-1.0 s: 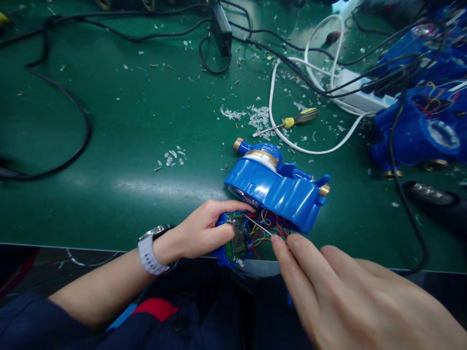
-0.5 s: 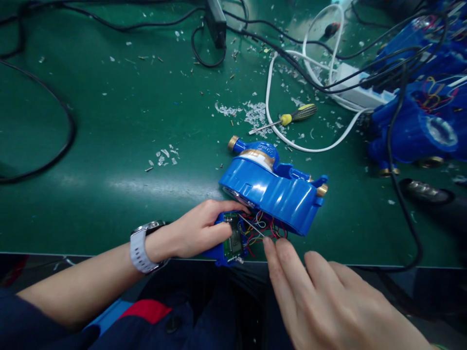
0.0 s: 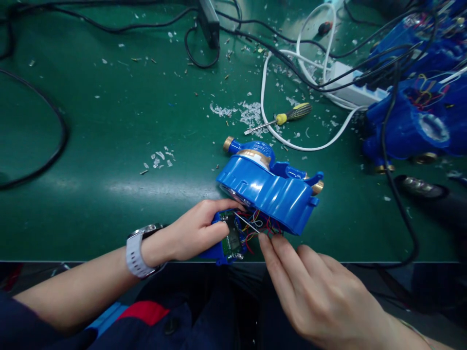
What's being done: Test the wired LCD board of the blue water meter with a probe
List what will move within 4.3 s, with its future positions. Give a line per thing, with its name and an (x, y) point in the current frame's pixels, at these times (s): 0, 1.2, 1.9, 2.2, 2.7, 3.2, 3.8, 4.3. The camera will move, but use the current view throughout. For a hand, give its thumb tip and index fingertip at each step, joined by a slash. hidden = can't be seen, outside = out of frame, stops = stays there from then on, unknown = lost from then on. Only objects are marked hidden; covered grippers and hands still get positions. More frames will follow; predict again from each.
wired green LCD board in blue holder: (231, 237) (218, 222) (224, 233) stops
thin metal screwdriver probe: (251, 226) (271, 237) (256, 238) (253, 230) (251, 226) (249, 227) (247, 224) (247, 223)
left hand: (226, 225)/(250, 213) (228, 235)/(222, 194) (228, 255)/(223, 214) (231, 251)/(224, 212) (234, 252)/(229, 210) (228, 246)/(228, 209) stops
right hand: (286, 266)/(262, 236) (305, 268)/(282, 251) (294, 271)/(266, 250) (290, 261)/(262, 241) (287, 257)/(259, 233) (281, 255)/(259, 235) (271, 251)/(255, 233) (281, 254)/(254, 233)

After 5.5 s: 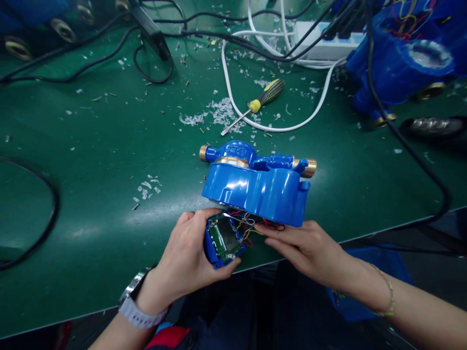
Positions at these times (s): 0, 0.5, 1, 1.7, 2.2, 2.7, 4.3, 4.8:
wired green LCD board in blue holder: (224, 239) (225, 238) (225, 238) (226, 238) (227, 237) (227, 237) (272, 272) (283, 279)
left hand: (232, 250)/(222, 215) (233, 250)/(224, 214) (233, 250)/(224, 213) (232, 251)/(223, 214) (234, 250)/(225, 211) (234, 250)/(225, 211) (281, 296)/(253, 253) (288, 314)/(265, 242)
right hand: (270, 236)/(253, 225) (286, 238)/(261, 229) (283, 240)/(258, 229) (279, 238)/(260, 231) (292, 237)/(263, 228) (290, 238)/(260, 231) unknown

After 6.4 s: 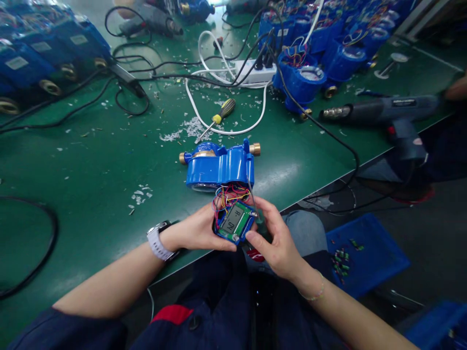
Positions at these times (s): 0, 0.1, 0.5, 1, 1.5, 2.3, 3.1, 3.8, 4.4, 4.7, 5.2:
wired green LCD board in blue holder: (235, 222) (233, 221) (230, 220) (229, 219) (230, 219) (229, 220) (230, 221) (228, 222) (231, 221) (239, 220) (246, 216)
thin metal screwdriver probe: (258, 216) (264, 211) (265, 249) (253, 252) (250, 247) (248, 246) (249, 249) (248, 247) (243, 251) (247, 250) (248, 246)
left hand: (237, 251)/(244, 199) (236, 250)/(243, 200) (233, 249)/(243, 201) (232, 248)/(245, 201) (233, 251)/(245, 203) (231, 251)/(244, 206) (237, 251)/(244, 207) (237, 243)/(242, 207) (201, 202)/(239, 198) (221, 194)/(246, 200) (225, 193)/(253, 195)
right hand: (248, 230)/(253, 201) (265, 231)/(264, 211) (293, 273)/(273, 259) (285, 273)/(260, 261) (287, 270)/(259, 255) (295, 275)/(259, 255) (272, 274)/(254, 248) (284, 267)/(253, 252) (273, 271)/(246, 255) (278, 273)/(251, 255) (278, 273)/(252, 250)

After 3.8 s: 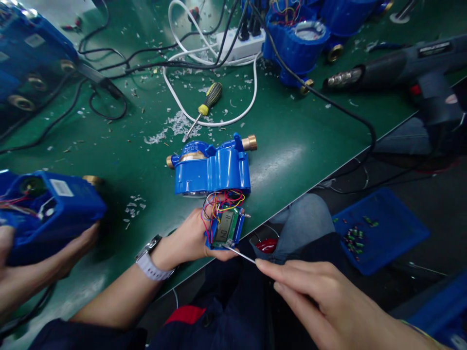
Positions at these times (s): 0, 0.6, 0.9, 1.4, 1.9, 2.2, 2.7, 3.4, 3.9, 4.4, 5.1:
wired green LCD board in blue holder: (226, 229) (226, 232) (235, 231) (242, 226) (241, 225) (239, 225) (235, 225) stops
thin metal screwdriver probe: (250, 259) (245, 264) (249, 262) (250, 256) (250, 256) (249, 256) (243, 258) (240, 261) (241, 260) (243, 259) (245, 258)
left hand: (239, 252)/(239, 210) (186, 220)/(235, 202) (208, 206)/(242, 203) (213, 205)/(250, 199) (210, 202)/(248, 202) (208, 195)/(246, 199) (205, 192)/(245, 199) (207, 194)/(246, 200) (206, 195)/(248, 200) (198, 206)/(242, 201) (198, 211)/(242, 202)
right hand: (293, 281)/(256, 264) (281, 286)/(249, 268) (287, 287)/(254, 268) (287, 285)/(256, 261) (284, 281)/(254, 262) (286, 285)/(253, 262) (285, 285)/(251, 262) (285, 297)/(249, 270) (284, 292)/(248, 268) (287, 299)/(250, 270) (293, 298)/(254, 268)

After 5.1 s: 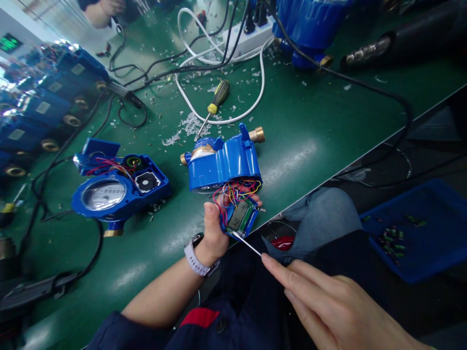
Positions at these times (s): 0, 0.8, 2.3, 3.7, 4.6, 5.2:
left hand: (206, 202)/(250, 194) (205, 202)/(249, 196) (206, 204)/(250, 195) (215, 204)/(253, 194) (204, 199)/(245, 192) (204, 200)/(242, 192)
right hand: (305, 291)/(263, 260) (301, 283)/(262, 257) (308, 288)/(265, 254) (305, 286)/(261, 253) (268, 272)/(246, 244) (265, 271)/(241, 244)

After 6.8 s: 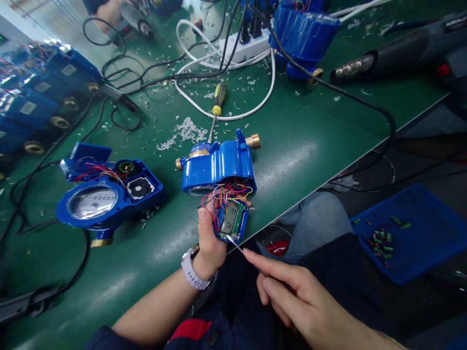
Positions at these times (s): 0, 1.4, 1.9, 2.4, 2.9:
right hand: (262, 278)/(240, 250) (271, 268)/(242, 246) (273, 270)/(243, 248) (266, 270)/(239, 250) (275, 266)/(244, 245)

